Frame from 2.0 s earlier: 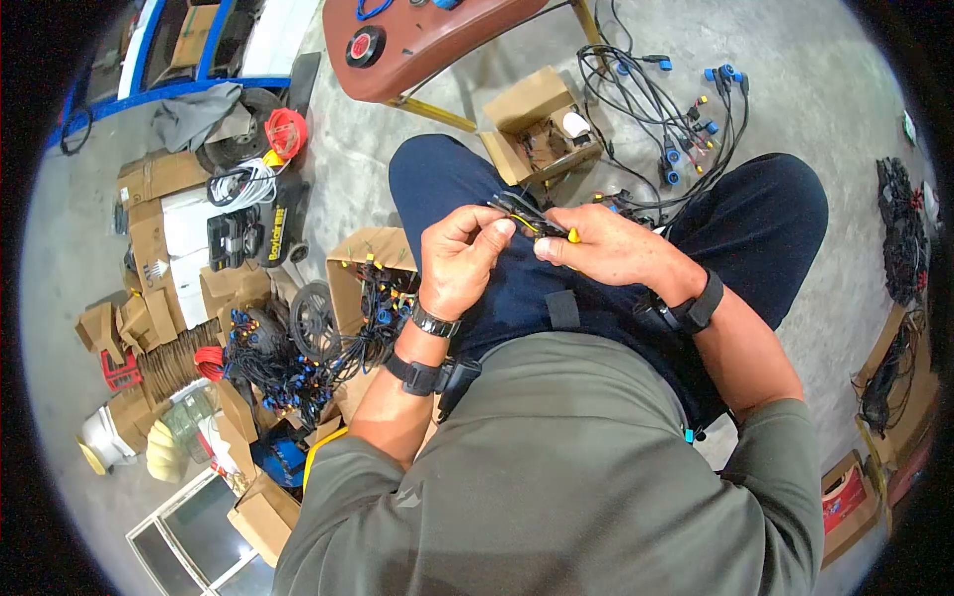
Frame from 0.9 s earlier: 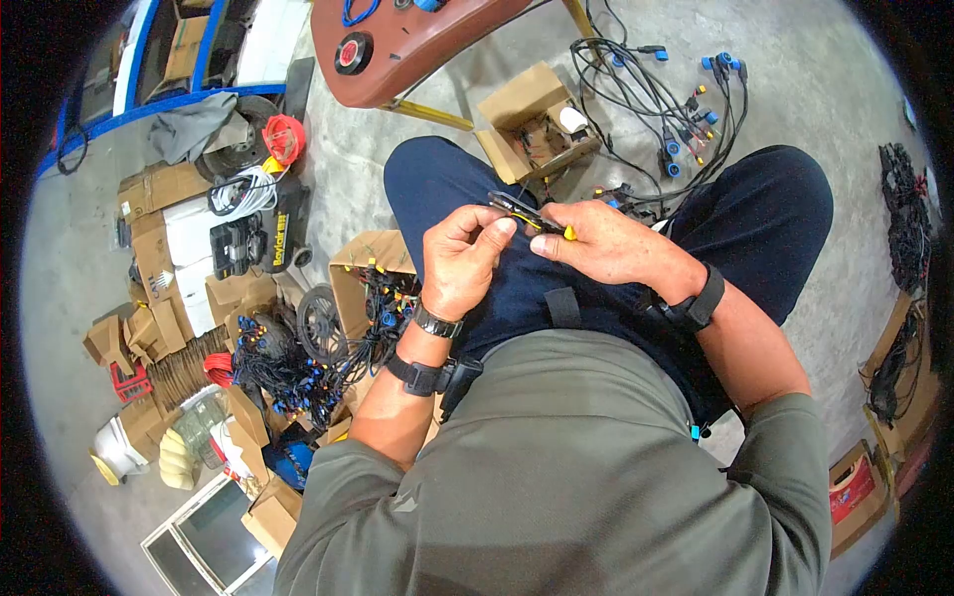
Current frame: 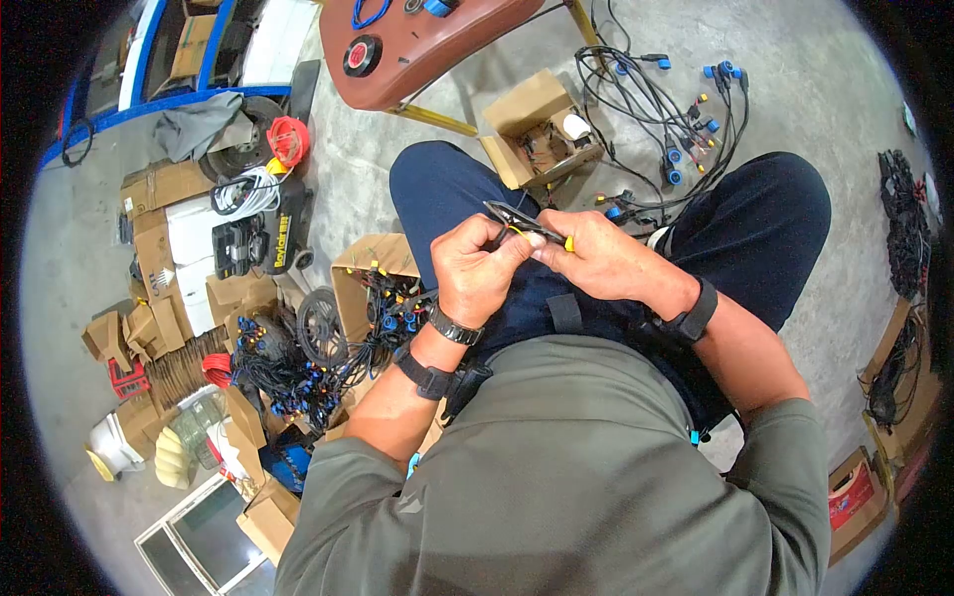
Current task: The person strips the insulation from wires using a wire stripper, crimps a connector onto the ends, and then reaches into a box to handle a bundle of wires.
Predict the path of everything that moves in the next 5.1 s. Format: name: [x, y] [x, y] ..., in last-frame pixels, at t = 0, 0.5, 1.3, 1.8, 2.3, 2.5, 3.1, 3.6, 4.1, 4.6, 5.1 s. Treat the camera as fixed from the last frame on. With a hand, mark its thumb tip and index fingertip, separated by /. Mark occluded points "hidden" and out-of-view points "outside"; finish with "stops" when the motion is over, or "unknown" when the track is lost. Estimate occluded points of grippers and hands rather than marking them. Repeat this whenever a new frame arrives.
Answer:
yellow-handled wire stripper: [543, 231] [545, 221] [536, 146] [524, 139] [499, 151] [495, 164] [509, 167] [506, 171] [555, 150] [502, 206] [518, 209]
black cable with connector and exposed wires: [501, 234] [496, 227] [445, 195] [440, 193] [412, 150] [424, 141] [440, 138] [445, 141] [444, 138] [415, 179] [423, 200]
left hand: [533, 236]/[511, 250] [527, 224]/[494, 251] [470, 187]/[440, 227] [463, 188]/[437, 222] [414, 139]/[435, 133] [423, 126]/[461, 126] [446, 124]/[477, 130] [455, 136]/[483, 146] [437, 145]/[458, 144] [407, 190]/[424, 181] [418, 217]/[427, 202]
right hand: [536, 252]/[547, 246] [530, 238]/[546, 242] [521, 160]/[529, 160] [517, 151]/[518, 147] [513, 164]/[501, 166] [508, 177]/[496, 181] [518, 185]/[504, 190] [514, 184]/[501, 192] [556, 169]/[545, 164] [488, 224]/[490, 216] [526, 250]/[522, 244]

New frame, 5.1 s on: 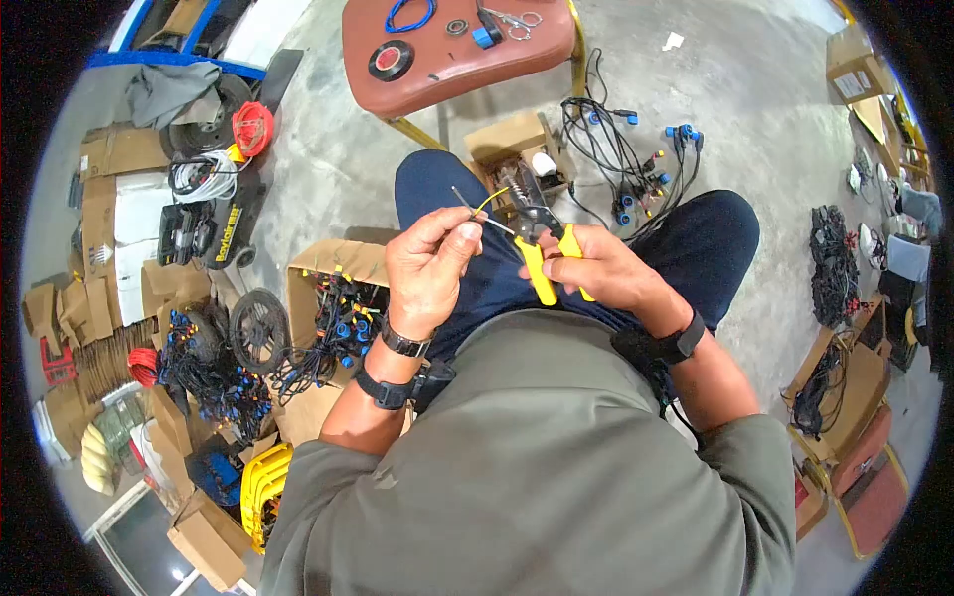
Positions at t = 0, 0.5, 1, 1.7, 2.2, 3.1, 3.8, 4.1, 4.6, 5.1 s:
yellow-handled wire stripper: [543, 234] [536, 238] [532, 243] [524, 249] [525, 252] [511, 257] [501, 280] [502, 286] stops
black cable with connector and exposed wires: [475, 213] [486, 218] [493, 226] [496, 235] [497, 238] [483, 245] [475, 284] stops
left hand: [472, 227]/[475, 215] [485, 234]/[485, 218] [493, 238]/[487, 223] [494, 244]/[485, 239] [495, 246]/[484, 243] [481, 256]/[476, 250] [495, 298]/[483, 275] [494, 305]/[481, 282] [488, 306]/[479, 288] [488, 310]/[479, 293]
right hand: [547, 268]/[540, 262] [551, 268]/[540, 259] [542, 276]/[530, 253] [542, 284]/[529, 252] [542, 287]/[531, 255] [539, 275]/[534, 242] [534, 284]/[527, 256] [528, 304]/[520, 266] [522, 314]/[518, 277] [523, 319]/[522, 289]

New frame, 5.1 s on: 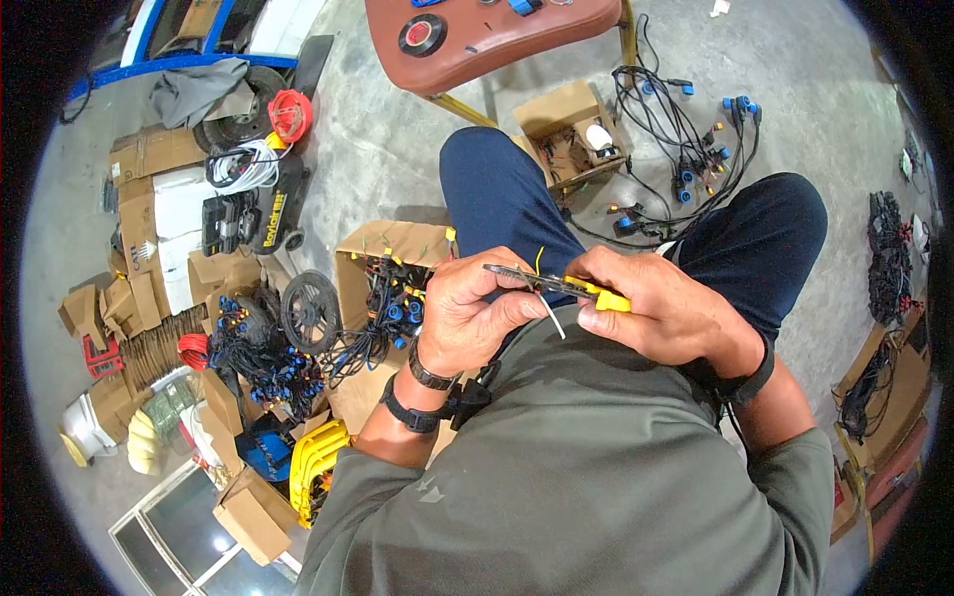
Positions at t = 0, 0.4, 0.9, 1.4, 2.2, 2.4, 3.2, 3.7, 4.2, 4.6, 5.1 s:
yellow-handled wire stripper: [566, 286] [570, 279] [578, 260] [578, 265] [566, 246] [568, 249] [569, 258] [567, 258] [570, 255] [579, 233] [571, 239]
black cable with connector and exposed wires: [534, 289] [543, 277] [552, 256] [552, 262] [532, 238] [536, 241] [539, 250] [538, 251] [537, 250] [533, 247] [534, 240]
left hand: [544, 313]/[534, 292] [548, 290]/[535, 285] [559, 267]/[546, 275] [558, 276]/[548, 280] [542, 246]/[534, 264] [544, 251]/[537, 266] [543, 265]/[537, 272] [542, 267]/[537, 274] [541, 265]/[538, 270] [533, 259]/[528, 262] [536, 250]/[531, 256]
right hand: [582, 322]/[581, 286] [584, 315]/[583, 277] [584, 285]/[593, 276] [582, 293]/[589, 284] [593, 278]/[592, 253] [593, 282]/[602, 267] [591, 287]/[601, 275] [589, 288]/[601, 278] [583, 291]/[599, 281] [591, 268]/[599, 259] [595, 274]/[591, 247]

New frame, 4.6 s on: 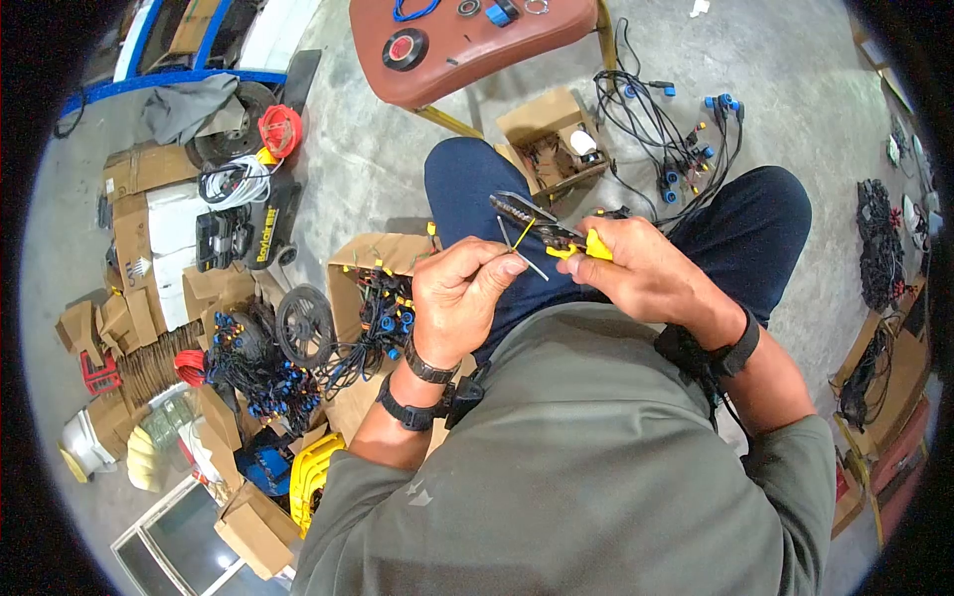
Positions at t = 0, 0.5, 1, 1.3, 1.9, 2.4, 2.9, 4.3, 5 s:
yellow-handled wire stripper: [558, 235] [550, 242] [547, 251] [548, 254] [546, 256] [543, 255] [541, 248] [576, 217] [611, 219]
black cable with connector and exposed wires: [513, 250] [514, 244] [516, 244] [517, 246] [514, 252] [508, 254] [501, 250] [504, 189] [506, 136]
left hand: [513, 262]/[509, 265] [516, 253]/[511, 259] [521, 252]/[511, 260] [524, 255]/[514, 262] [525, 262]/[511, 264] [523, 259]/[501, 269] [516, 249]/[494, 267] [535, 199]/[532, 195] [529, 153]/[522, 150]
right hand: [571, 268]/[579, 260] [574, 274]/[571, 249] [566, 284]/[580, 267] [567, 286]/[580, 270] [568, 287]/[582, 271] [563, 286]/[576, 270] [561, 281]/[576, 265] [597, 212]/[599, 203] [633, 220]/[629, 208]

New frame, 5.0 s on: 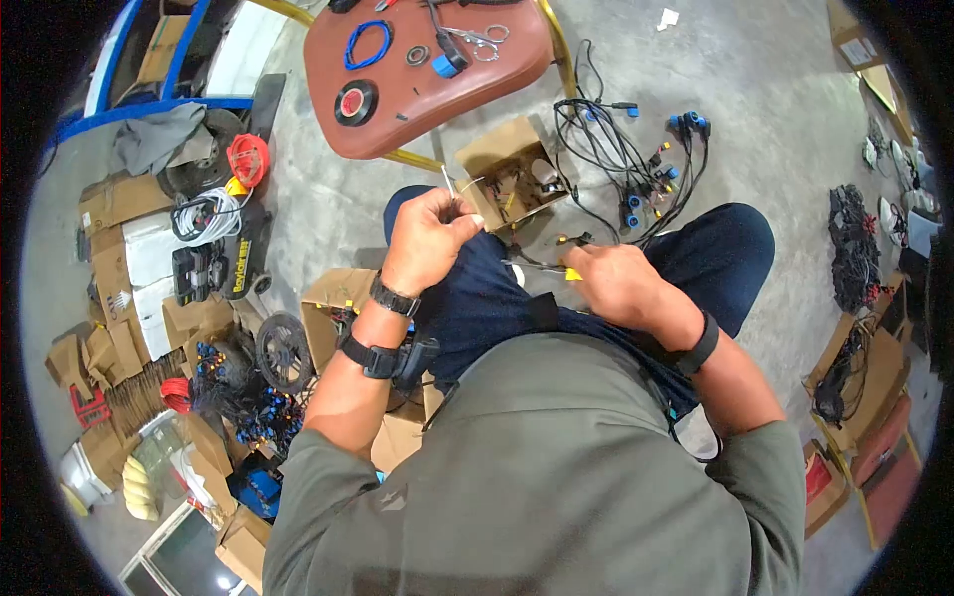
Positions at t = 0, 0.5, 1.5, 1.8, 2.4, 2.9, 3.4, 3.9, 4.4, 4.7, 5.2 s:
yellow-handled wire stripper: [563, 270] [605, 248] [476, 18] [486, 21] stops
black cable with connector and exposed wires: [455, 203] [401, 211] [242, 274] [264, 268] [392, 308] [384, 167] [406, 50] [413, 61] stops
left hand: [477, 221]/[471, 218] [397, 234]/[399, 221] [200, 276]/[204, 264] [193, 274]/[200, 252] [266, 217]/[271, 203] [392, 175]/[393, 145] [403, 42]/[391, 27] [435, 177]/[427, 159] [406, 202]/[397, 191] stops
right hand: [581, 279]/[577, 265] [598, 265]/[599, 272] [480, 35]/[472, 1] [381, 239]/[368, 193] [483, 386]/[485, 362] [472, 284]/[466, 223] [636, 267]/[634, 252] [735, 208]/[725, 191] [707, 185]/[704, 181] [666, 232]/[665, 228] [645, 235]/[643, 235]

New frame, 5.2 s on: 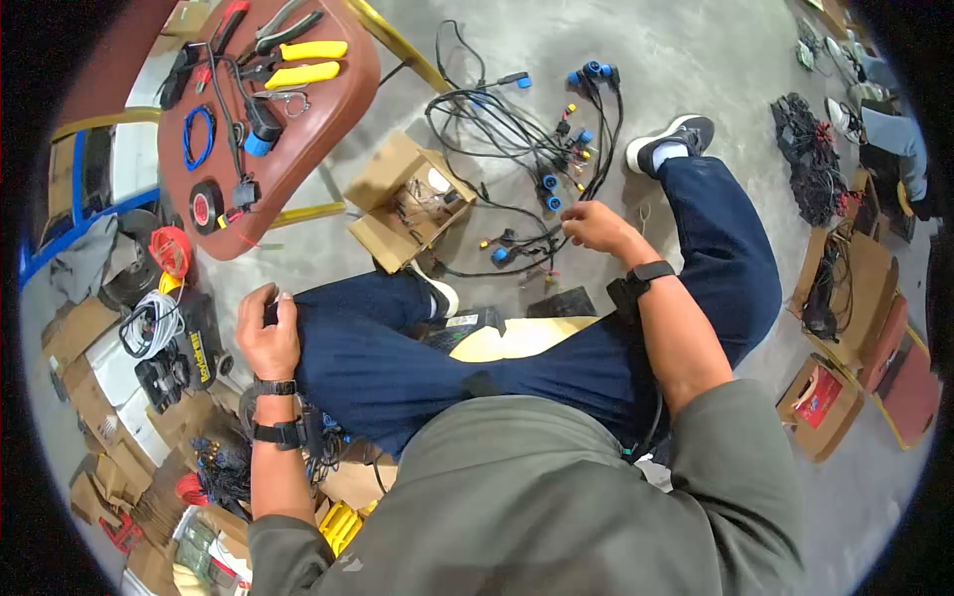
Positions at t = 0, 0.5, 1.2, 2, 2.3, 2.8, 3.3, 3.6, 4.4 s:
right hand: [564, 226]/[563, 224] [562, 236]/[560, 233] [597, 195]/[619, 169] [588, 220]/[595, 206] [579, 233]/[579, 223] [573, 238]/[572, 230] [571, 235]/[570, 223] stops

